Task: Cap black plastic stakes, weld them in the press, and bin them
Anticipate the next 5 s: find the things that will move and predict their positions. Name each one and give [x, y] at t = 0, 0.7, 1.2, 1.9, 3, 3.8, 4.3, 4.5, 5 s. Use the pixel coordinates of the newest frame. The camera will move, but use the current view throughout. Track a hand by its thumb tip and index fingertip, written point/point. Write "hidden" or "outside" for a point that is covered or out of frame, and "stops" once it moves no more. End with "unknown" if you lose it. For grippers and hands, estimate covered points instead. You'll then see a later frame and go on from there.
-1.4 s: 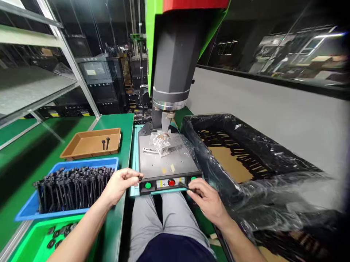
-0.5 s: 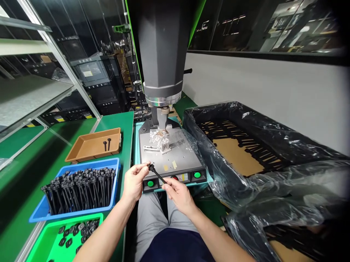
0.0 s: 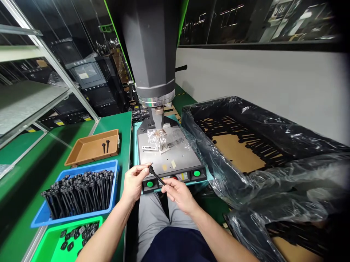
black plastic stake: [160, 179] [171, 183] [173, 167] [164, 145] [161, 142] stops
small black plastic cap: [150, 167] [166, 168] [169, 156] [165, 140] hidden [161, 133] stops
clear plastic film strip: [170, 138] [170, 138] [168, 138] [173, 135] [173, 134] [173, 130] stops
left hand: [148, 169]/[148, 167] [167, 171]/[167, 168] [153, 147]/[151, 147] [159, 141]/[156, 138] [157, 138]/[153, 131] [161, 138]/[154, 130] [161, 138]/[155, 130] [161, 137]/[156, 129] [156, 139]/[150, 133]
right hand: [165, 186]/[161, 182] [171, 172]/[164, 167] [169, 158]/[169, 154] [164, 142]/[163, 137] [160, 132]/[158, 131] [170, 124]/[168, 122] [172, 145]/[172, 143] [173, 149]/[172, 147] [179, 153]/[179, 151]

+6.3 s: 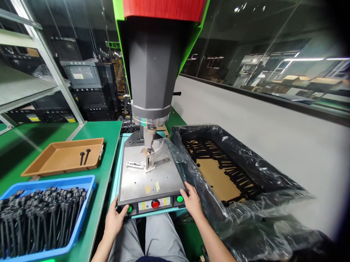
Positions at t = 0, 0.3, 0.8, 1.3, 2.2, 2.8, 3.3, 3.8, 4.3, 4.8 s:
clear plastic film strip: [162, 148] [162, 148] [162, 145] [169, 126] [170, 141] [170, 144] [166, 149] stops
left hand: [126, 204]/[118, 195] [127, 175]/[120, 167] [141, 149]/[138, 145] [141, 141]/[138, 137] [149, 156]/[146, 147] [147, 160]/[143, 149] [130, 177]/[127, 170] unknown
right hand: [182, 189]/[183, 182] [180, 158]/[174, 161] [177, 148]/[175, 146] [190, 121]/[191, 120] [193, 153]/[193, 155] [196, 153]/[194, 162] [201, 174]/[202, 177] [182, 197]/[186, 187] stops

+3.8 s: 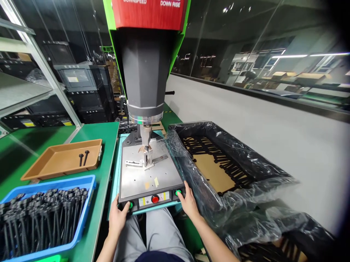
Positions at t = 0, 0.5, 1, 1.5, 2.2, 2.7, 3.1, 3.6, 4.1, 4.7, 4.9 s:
black plastic stake: [147, 158] [147, 158] [147, 158] [147, 158] [147, 158] [146, 156] [146, 156] [150, 177] [150, 181] [145, 186] [141, 192]
small black plastic cap: [147, 148] [147, 148] hidden hidden hidden hidden [147, 147] [153, 167] [150, 178] [145, 177] [140, 185]
clear plastic film strip: [163, 146] [163, 146] [163, 146] [163, 146] [161, 147] [161, 145] [161, 144] [157, 151] stops
right hand: [180, 191]/[184, 181] [180, 192]/[185, 181] [179, 192]/[186, 181] [179, 193]/[186, 181] [180, 189]/[183, 181] [148, 156]/[148, 148] [146, 148]/[145, 144] [150, 170]/[151, 166] [145, 183]/[149, 176] [142, 187]/[142, 187] [134, 195]/[137, 192]

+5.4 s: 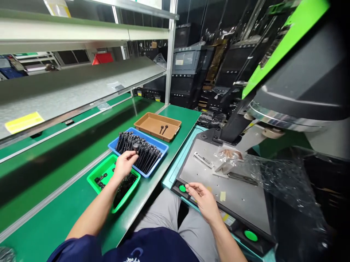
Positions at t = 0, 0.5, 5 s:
black plastic stake: [133, 154] [119, 144] hidden
left hand: [138, 155]/[138, 154] [125, 148]/[125, 148] unknown
right hand: [189, 187]/[188, 185] [190, 191]/[189, 191] [215, 227]/[207, 231]

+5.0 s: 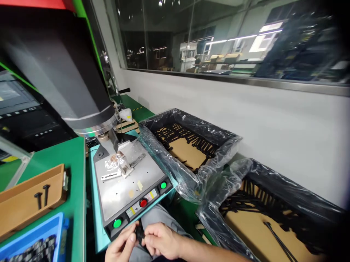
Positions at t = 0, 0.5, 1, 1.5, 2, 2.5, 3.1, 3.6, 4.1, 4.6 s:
black plastic stake: [141, 237] [141, 236] [146, 227] [132, 187] [126, 168] [121, 167] stops
small black plastic cap: [138, 229] [135, 224] [130, 213] [123, 175] [123, 161] [118, 158] stops
right hand: [142, 241]/[145, 248] [140, 228]/[144, 237] [132, 209]/[130, 209] [122, 179]/[121, 174] [123, 165]/[123, 159] [118, 160]/[117, 156] [126, 161]/[125, 152] [134, 152]/[131, 155] [136, 151]/[130, 156] [151, 170]/[149, 172]

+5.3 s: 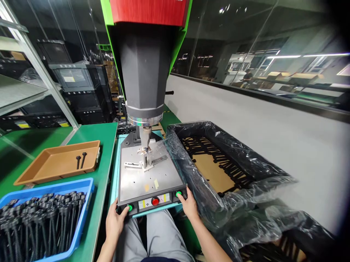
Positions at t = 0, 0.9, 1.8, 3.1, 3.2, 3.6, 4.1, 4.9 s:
black plastic stake: [146, 159] [146, 159] [146, 159] [150, 180] [149, 181] [121, 210] outside hidden
small black plastic cap: [146, 150] [146, 150] [146, 150] [150, 178] [149, 178] [119, 201] outside hidden
clear plastic film strip: [161, 147] [161, 147] [159, 149] [158, 154] stops
left hand: [127, 205]/[120, 197] [127, 182]/[125, 179] [140, 152]/[139, 152] [144, 179]/[143, 173] [148, 187]/[147, 179] [121, 221]/[121, 226] outside [23, 239]/[20, 234]
right hand: [180, 193]/[185, 185] [184, 193]/[184, 186] [152, 170]/[149, 167] [148, 182]/[149, 175] [147, 183]/[148, 176] [136, 198]/[138, 186] [132, 207]/[134, 196] [145, 188]/[146, 185]

